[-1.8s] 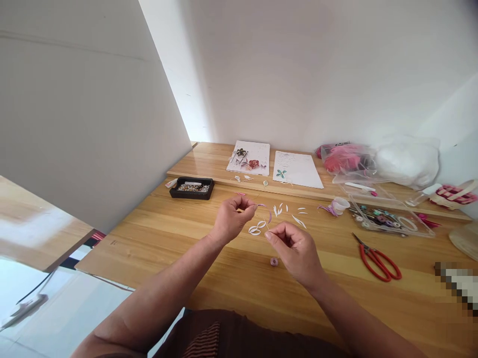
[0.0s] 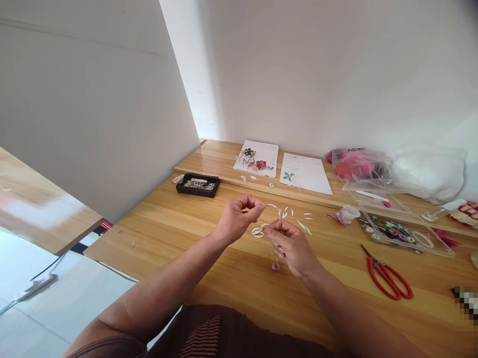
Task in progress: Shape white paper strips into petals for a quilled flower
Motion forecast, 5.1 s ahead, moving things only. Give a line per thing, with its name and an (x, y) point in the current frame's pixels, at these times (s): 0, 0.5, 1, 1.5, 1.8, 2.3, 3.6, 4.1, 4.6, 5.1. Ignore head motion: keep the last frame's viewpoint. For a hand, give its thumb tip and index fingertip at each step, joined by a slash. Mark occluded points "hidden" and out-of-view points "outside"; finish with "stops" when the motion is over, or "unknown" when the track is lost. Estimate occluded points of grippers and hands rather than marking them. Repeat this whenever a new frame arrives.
curved paper strip wrapped in lilac thread: (279, 211) (282, 233) (278, 211) (279, 227) (287, 228) (272, 213) (281, 217) (294, 236) (300, 236) (301, 230)
left hand: (266, 206)/(261, 211) (270, 222)/(267, 225) (265, 206)/(260, 210) (267, 216)/(265, 220) (272, 218)/(267, 221) (260, 207)/(259, 210) (271, 208)/(265, 210) (284, 223)/(277, 223) (299, 232)/(290, 227) (301, 232)/(293, 233)
right hand: (265, 227)/(270, 234) (282, 217)/(281, 220) (267, 224)/(274, 230) (278, 220)/(277, 222) (273, 207)/(278, 212) (268, 235)/(270, 241) (266, 234)/(274, 239) (293, 229)/(289, 225) (298, 227)/(296, 229) (302, 225)/(300, 226)

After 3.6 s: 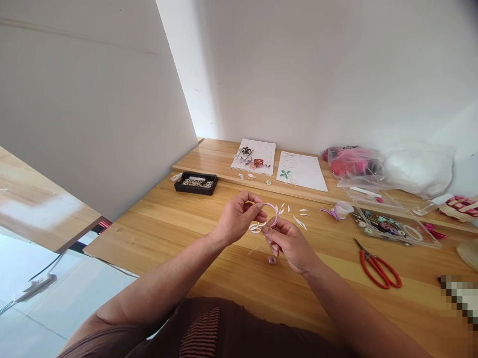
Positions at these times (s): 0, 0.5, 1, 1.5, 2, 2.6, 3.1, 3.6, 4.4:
curved paper strip wrapped in lilac thread: (276, 212) (288, 230) (294, 230) (295, 224) (295, 238) (295, 236) (296, 238) (296, 236) (302, 244)
left hand: (267, 203)/(261, 206) (279, 217)/(273, 218) (294, 225)/(285, 221) (295, 226)/(288, 227) (283, 224)/(278, 225) (289, 231)/(282, 233) (288, 227)/(278, 230) stops
right hand: (262, 229)/(270, 234) (287, 223)/(285, 220) (292, 221)/(291, 223) (296, 220)/(295, 221) (289, 231)/(289, 234) (288, 223)/(289, 227) (292, 233)/(291, 237) (291, 223)/(293, 229) (291, 234)/(293, 238)

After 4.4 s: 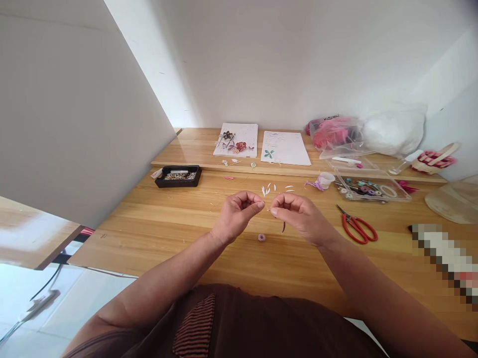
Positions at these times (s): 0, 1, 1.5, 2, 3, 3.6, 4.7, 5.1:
curved paper strip wrapped in lilac thread: (282, 218) (276, 215) (279, 217) (276, 213) stops
left hand: (268, 203)/(261, 206) (268, 207)/(262, 209) (268, 204)/(262, 208) (273, 210)/(268, 213) (271, 206)/(265, 210) (272, 211)/(268, 212) (271, 209)/(268, 210) (269, 208)/(264, 211)

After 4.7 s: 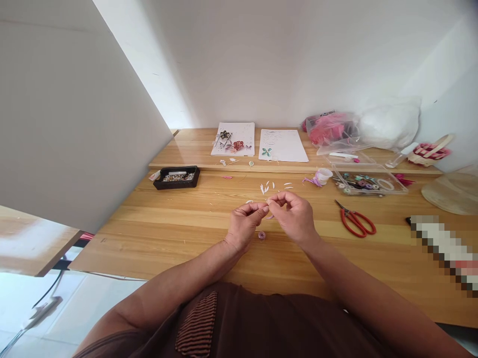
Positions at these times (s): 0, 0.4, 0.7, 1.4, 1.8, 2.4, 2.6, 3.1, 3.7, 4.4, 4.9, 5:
curved paper strip wrapped in lilac thread: (273, 210) (276, 210) (281, 217) (274, 209) (276, 212) (280, 213) (280, 212) (276, 210) (276, 211) (283, 210) stops
left hand: (270, 207)/(267, 208) (268, 206)/(263, 209) (268, 205)/(261, 208) (270, 207)/(266, 208) (267, 206)/(261, 210) (267, 205)/(258, 205) (267, 206)/(258, 206) (269, 207)/(265, 210) (269, 208)/(263, 214) (267, 206)/(260, 206) (261, 210)/(264, 211) (263, 209)/(265, 212)

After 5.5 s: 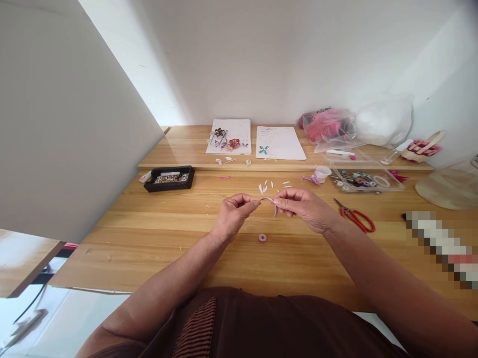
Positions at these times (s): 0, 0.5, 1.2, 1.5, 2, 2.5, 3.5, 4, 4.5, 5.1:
curved paper strip wrapped in lilac thread: (274, 203) (268, 198) (263, 194) (263, 194) (263, 194) (262, 195) (254, 194) (252, 190) (253, 193) (254, 197)
left hand: (262, 200)/(257, 205) (259, 201)/(255, 207) (261, 204)/(258, 210) (261, 205)/(258, 210) (262, 205)/(258, 210) (262, 204)/(257, 210) (255, 201)/(251, 208) (252, 199)/(248, 204) (253, 203)/(251, 207) (247, 203)/(247, 206)
right hand: (272, 200)/(273, 206) (267, 199)/(270, 203) (261, 196)/(264, 196) (262, 196)/(264, 196) (263, 197)/(264, 196) (263, 197)/(264, 196) (261, 207)/(258, 207) (265, 203)/(264, 202) (253, 211)/(252, 204) (255, 215)/(251, 218)

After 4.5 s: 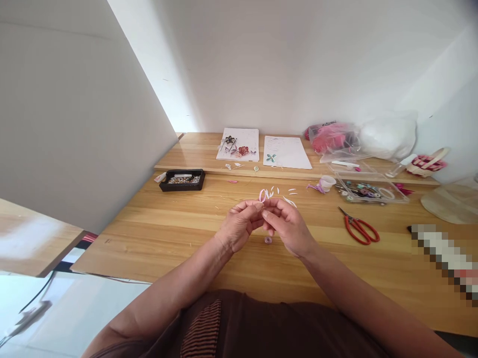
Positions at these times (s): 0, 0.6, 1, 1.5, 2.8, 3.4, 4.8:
curved paper strip wrapped in lilac thread: (263, 196) (263, 199) (260, 205) (259, 206) (255, 208) (262, 213) (275, 207)
left hand: (263, 205)/(261, 209) (257, 204)/(256, 208) (250, 205)/(253, 210) (247, 207)/(247, 212) (247, 217)/(249, 223) (249, 211)/(250, 216) (270, 207)/(268, 205)
right hand: (262, 212)/(261, 206) (263, 216)/(260, 219) (259, 218)/(256, 221) (252, 210)/(256, 216) (255, 211)/(258, 218) (255, 209)/(260, 214) (273, 204)/(274, 208)

